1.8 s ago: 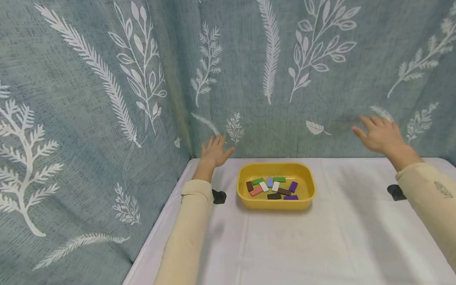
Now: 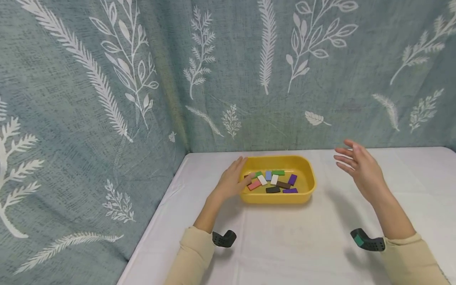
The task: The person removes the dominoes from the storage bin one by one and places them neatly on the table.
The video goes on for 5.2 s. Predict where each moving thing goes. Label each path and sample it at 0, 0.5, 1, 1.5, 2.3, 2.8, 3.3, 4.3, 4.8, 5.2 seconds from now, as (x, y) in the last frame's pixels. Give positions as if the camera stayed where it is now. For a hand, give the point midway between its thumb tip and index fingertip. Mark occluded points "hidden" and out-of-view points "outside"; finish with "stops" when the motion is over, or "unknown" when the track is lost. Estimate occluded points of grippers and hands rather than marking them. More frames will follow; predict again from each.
pink domino: (254, 185) (254, 185) (254, 185) (254, 185) (254, 185) (254, 185) (254, 185) (250, 186) (246, 183) (244, 183)
left hand: (240, 164) (238, 175) stops
right hand: (333, 142) (326, 146) (301, 157) (283, 159) (256, 166) (250, 171) (248, 171) (246, 172) (243, 171) (238, 173)

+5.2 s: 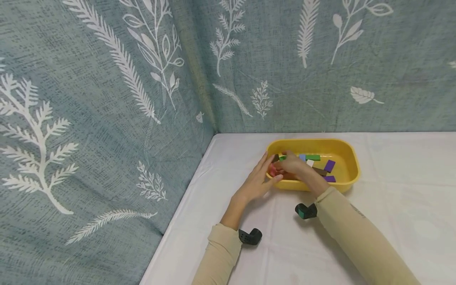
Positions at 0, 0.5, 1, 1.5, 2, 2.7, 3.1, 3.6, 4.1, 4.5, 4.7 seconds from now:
pink domino: (273, 169) (272, 169) (272, 168) (272, 167) (270, 167) (274, 164) (280, 161) (296, 157) (352, 150) (384, 149) (393, 157)
right hand: (267, 158) (264, 159) (266, 156) (264, 156) (262, 156) (262, 156) (267, 154) (287, 145) (338, 138) (369, 140) (375, 145)

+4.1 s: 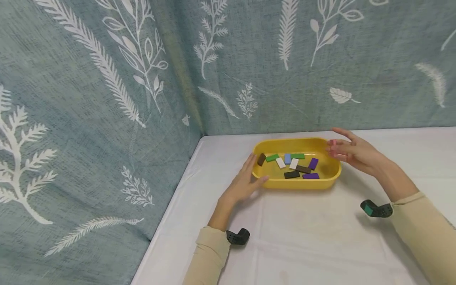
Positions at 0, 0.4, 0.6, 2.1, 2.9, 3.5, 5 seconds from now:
pink domino: (333, 146) (361, 144) (369, 152) (370, 161) stops
right hand: (320, 136) (347, 137) (353, 141) (355, 149) (363, 143) (357, 127) (254, 149)

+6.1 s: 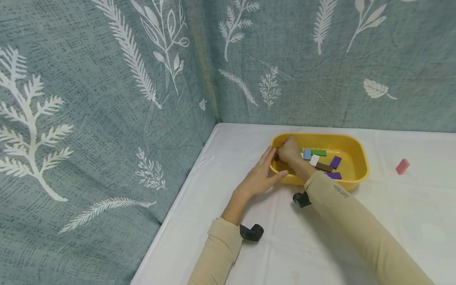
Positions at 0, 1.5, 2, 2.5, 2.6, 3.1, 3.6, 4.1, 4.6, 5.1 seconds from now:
brown domino: (276, 156) (292, 145) (333, 130) (400, 123) (409, 125) (432, 143) (420, 158) (415, 161) stops
right hand: (270, 146) (280, 132) (319, 115) (385, 108) (395, 109) (417, 128) (399, 143) (395, 149) (391, 151) (411, 145)

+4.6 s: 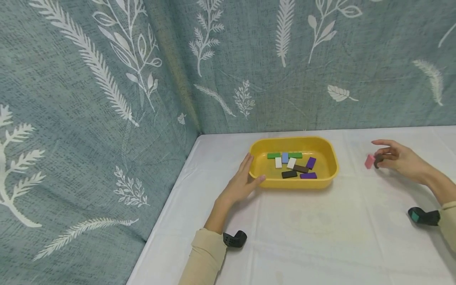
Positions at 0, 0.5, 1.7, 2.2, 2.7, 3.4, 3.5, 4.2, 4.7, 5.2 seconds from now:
white domino: (279, 162) (279, 162) (279, 162) (279, 162) (279, 162) (269, 163) (266, 163) (257, 168) (256, 168) hidden
right hand: (358, 151) (375, 145) (336, 137) (295, 139) (273, 149) (261, 150) (258, 150) (248, 156) stops

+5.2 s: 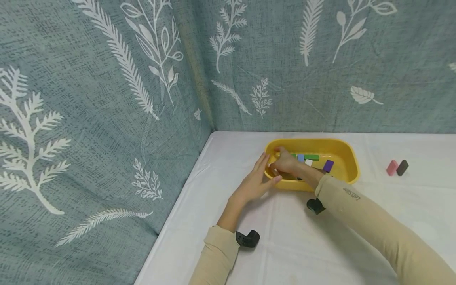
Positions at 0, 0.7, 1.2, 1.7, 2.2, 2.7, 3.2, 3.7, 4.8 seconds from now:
white domino: hidden hidden (280, 170) (289, 162) (318, 139) (388, 127) (426, 142) (418, 163) (416, 163)
right hand: (263, 158) (262, 157) (267, 154) (276, 147) (307, 125) (375, 110) (408, 127) (395, 151) (394, 154)

